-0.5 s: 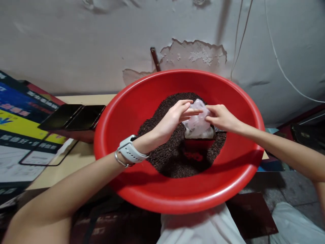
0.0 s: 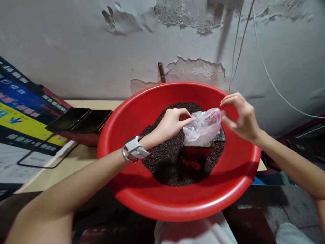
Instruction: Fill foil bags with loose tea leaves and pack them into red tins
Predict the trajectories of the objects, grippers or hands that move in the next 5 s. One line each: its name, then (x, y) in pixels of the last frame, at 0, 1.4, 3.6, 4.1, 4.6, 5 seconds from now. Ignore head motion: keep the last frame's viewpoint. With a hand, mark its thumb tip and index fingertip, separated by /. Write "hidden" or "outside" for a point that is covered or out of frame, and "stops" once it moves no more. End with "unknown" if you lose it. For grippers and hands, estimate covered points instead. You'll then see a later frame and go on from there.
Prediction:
clear plastic liner bag: (203, 127) (198, 139) (198, 145) stops
left hand: (195, 122)/(192, 123) (179, 138)/(189, 127) (187, 142)/(192, 133) (165, 122)/(166, 124) (184, 118)/(170, 109) (182, 121)/(178, 112)
right hand: (220, 115)/(216, 112) (212, 152)/(207, 128) unknown

